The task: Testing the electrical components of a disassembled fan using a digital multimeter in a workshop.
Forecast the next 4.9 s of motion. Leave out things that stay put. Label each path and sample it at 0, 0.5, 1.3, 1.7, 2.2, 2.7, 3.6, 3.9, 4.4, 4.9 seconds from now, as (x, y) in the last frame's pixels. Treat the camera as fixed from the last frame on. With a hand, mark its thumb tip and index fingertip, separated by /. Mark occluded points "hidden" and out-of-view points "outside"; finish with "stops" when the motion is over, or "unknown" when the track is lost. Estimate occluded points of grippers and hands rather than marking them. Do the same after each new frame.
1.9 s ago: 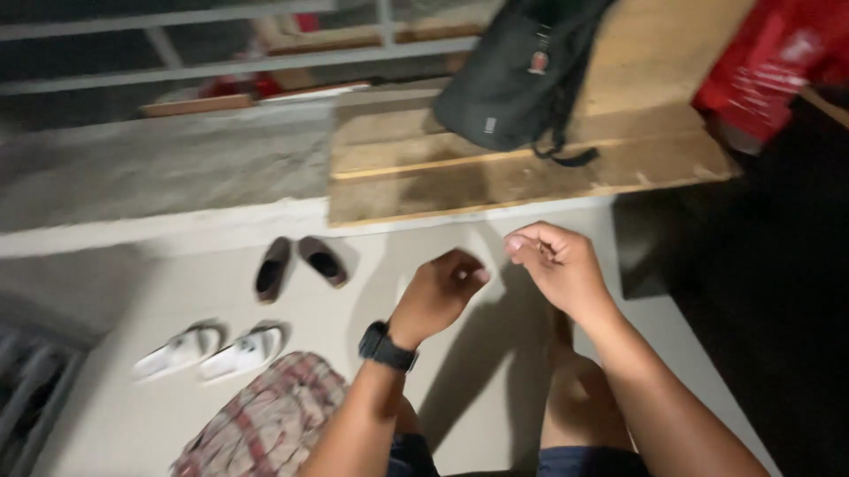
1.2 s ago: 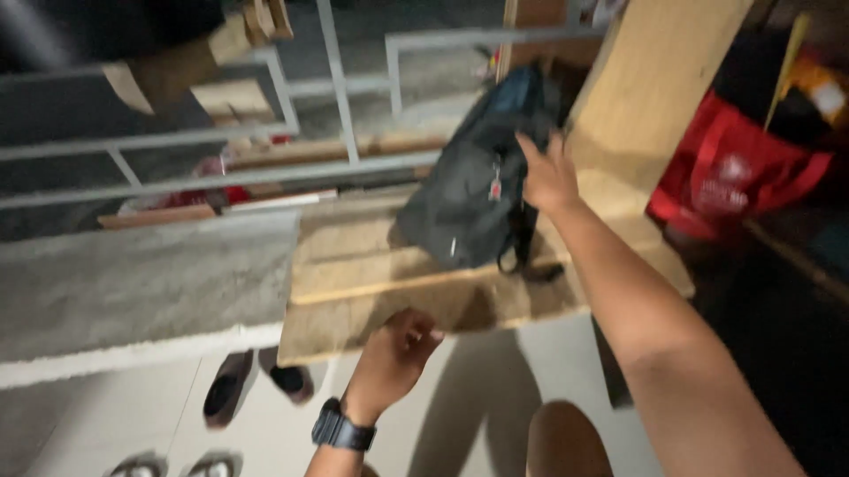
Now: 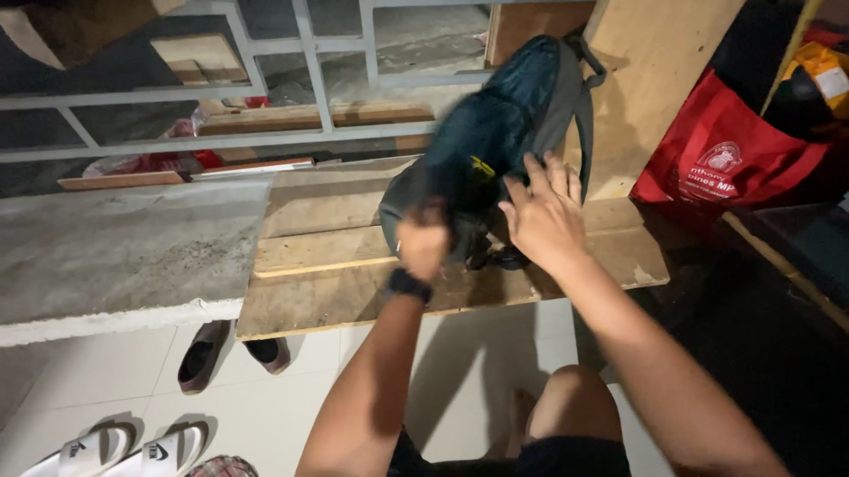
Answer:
yellow multimeter box: (482, 168) (468, 170) (509, 144) (517, 251) outside outside hidden hidden hidden hidden
left hand: (432, 207)/(437, 205) (419, 211)/(416, 209) (439, 190)/(433, 190) (396, 243)/(414, 238) outside outside unknown
right hand: (504, 206)/(509, 182) (473, 183)/(490, 179) (508, 165)/(537, 117) (574, 249)/(591, 228) outside/(209, 473) outside unknown

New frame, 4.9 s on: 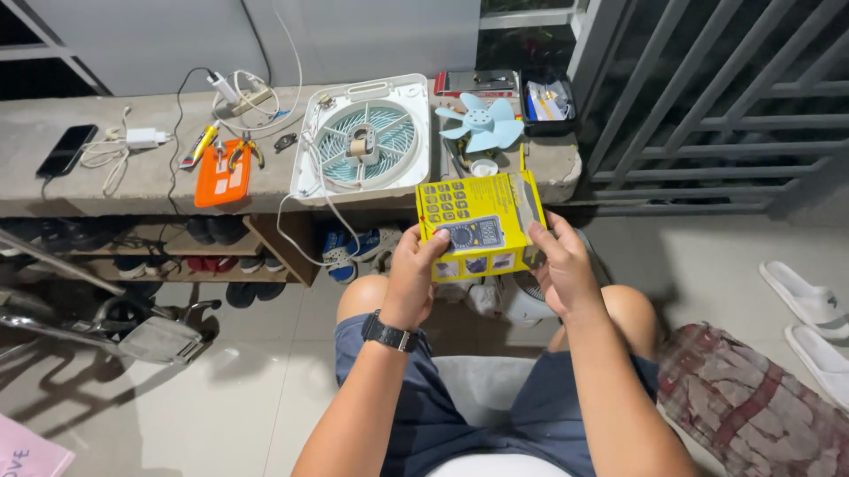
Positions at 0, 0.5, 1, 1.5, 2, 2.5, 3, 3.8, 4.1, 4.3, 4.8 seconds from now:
yellow multimeter box: (480, 225) (547, 223) (547, 107) (541, 95) (545, 78) (550, 72) (552, 72) (543, 89) (551, 96) (548, 91) (540, 92)
gray digital multimeter: hidden hidden hidden hidden (535, 105) (531, 100) (538, 72) (609, 100) (611, 124) (610, 125) (467, 182)
red test lead: hidden hidden hidden hidden (532, 87) (528, 83) (552, 77) (610, 62) (608, 86) (607, 85) (476, 147)
black test lead: hidden hidden hidden hidden hidden hidden hidden (613, 68) (622, 92) (623, 91) (486, 154)
left hand: (447, 229)/(440, 224) (528, 217)/(511, 214) (519, 149)/(515, 84) (517, 116)/(515, 103) (512, 39)/(510, 28) (514, 39)/(511, 27) (517, 52)/(513, 37) (509, 80)/(509, 50) (510, 116)/(525, 75) (505, 106)/(516, 57) (478, 170)/(470, 130)
right hand: (529, 221)/(529, 208) (592, 211)/(595, 206) (589, 93)/(593, 100) (608, 94)/(615, 95) (565, 102)/(556, 90) (551, 108)/(549, 96) (541, 81)/(551, 76) (616, 131)/(634, 66) (606, 158)/(634, 95) (605, 158)/(634, 94) (463, 220)/(495, 171)

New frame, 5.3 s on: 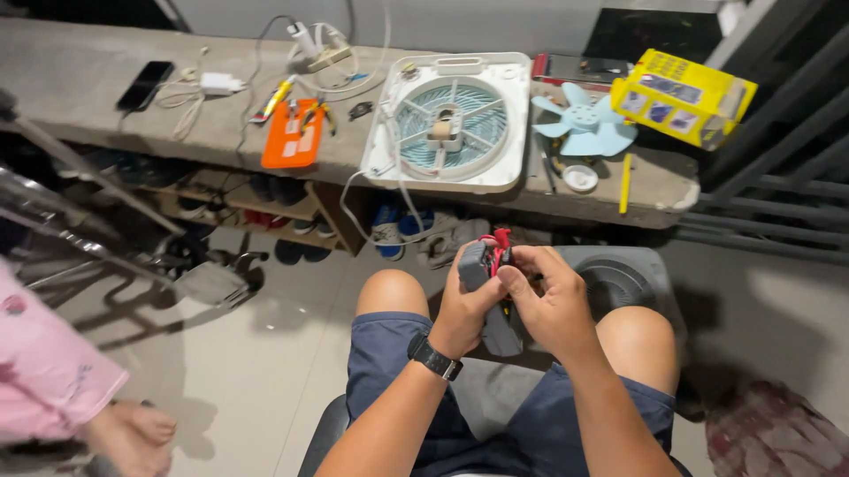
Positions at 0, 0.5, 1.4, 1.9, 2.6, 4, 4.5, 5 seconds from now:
gray digital multimeter: (488, 294) (412, 317) (445, 315) (479, 321) (476, 330) (481, 344) (519, 254) (481, 245)
red test lead: (499, 250) (456, 259) (500, 314) (519, 303) (517, 272) (519, 349) (507, 317) (494, 319)
black test lead: (492, 262) (428, 293) (502, 248) (510, 281) (505, 295) hidden (488, 337) (485, 330)
left hand: (510, 278)/(493, 245) (421, 274)/(426, 255) (436, 257)/(479, 284) (485, 266)/(512, 292) (497, 271)/(514, 306) (526, 300)/(519, 313) (462, 214)/(525, 250) (489, 247)/(497, 242)
right hand: (503, 268)/(506, 255) (528, 210)/(519, 219) (512, 248)/(500, 249) (519, 282)/(510, 276) (513, 292)/(503, 291) (513, 330)/(500, 288) (557, 267)/(551, 259) (527, 280)/(523, 281)

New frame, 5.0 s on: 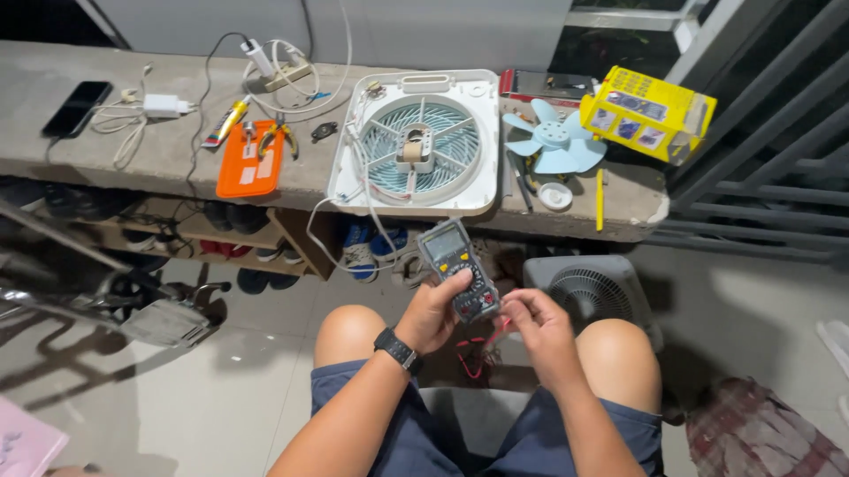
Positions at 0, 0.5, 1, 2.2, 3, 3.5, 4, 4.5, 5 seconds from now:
gray digital multimeter: (459, 270) (442, 266) (453, 272) (472, 271) (469, 269) (478, 279) (484, 282) (488, 286) (487, 292)
red test lead: (478, 346) (490, 342) (481, 347) (482, 353) (487, 357) (494, 357) (471, 372) (473, 373) (487, 367)
black test lead: (470, 360) (458, 362) (450, 364) (452, 361) (463, 370) (458, 370) (479, 354) (476, 358) (463, 361)
left hand: (468, 272)/(476, 266) (461, 267)/(459, 266) (470, 274)/(463, 272) (492, 311)/(482, 280) (497, 313)/(487, 278) (493, 324)/(486, 286) (456, 256)/(498, 267) (462, 266)/(504, 281) (462, 264)/(501, 281)
right hand: (509, 303)/(504, 303) (521, 311)/(519, 280) (498, 305)/(491, 294) (499, 307)/(499, 285) (497, 304)/(497, 285) (501, 302)/(501, 293) (485, 305)/(491, 294) (492, 303)/(491, 295) (493, 304)/(478, 308)

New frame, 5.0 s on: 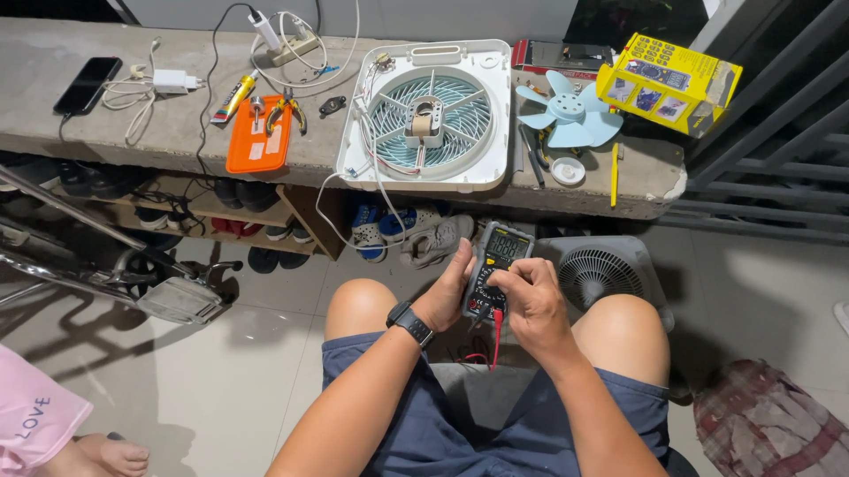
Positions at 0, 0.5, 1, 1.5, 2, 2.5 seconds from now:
gray digital multimeter: (497, 269) (497, 266) (492, 257) (503, 256) (478, 247) (348, 200)
red test lead: (496, 343) (498, 339) (491, 334) (482, 340) (502, 324) (433, 275)
black test lead: (472, 337) (470, 335) (479, 329) (491, 327) (479, 324) (408, 285)
left hand: (472, 240)/(511, 258) (476, 233)/(517, 250) (463, 234)/(507, 239) (490, 259)/(500, 230) (462, 239)/(491, 237) (351, 192)/(379, 201)
right hand: (504, 280)/(488, 283) (510, 277)/(491, 277) (505, 280)/(503, 277) (508, 279)/(511, 282) (518, 280)/(521, 251) (433, 310)/(423, 294)

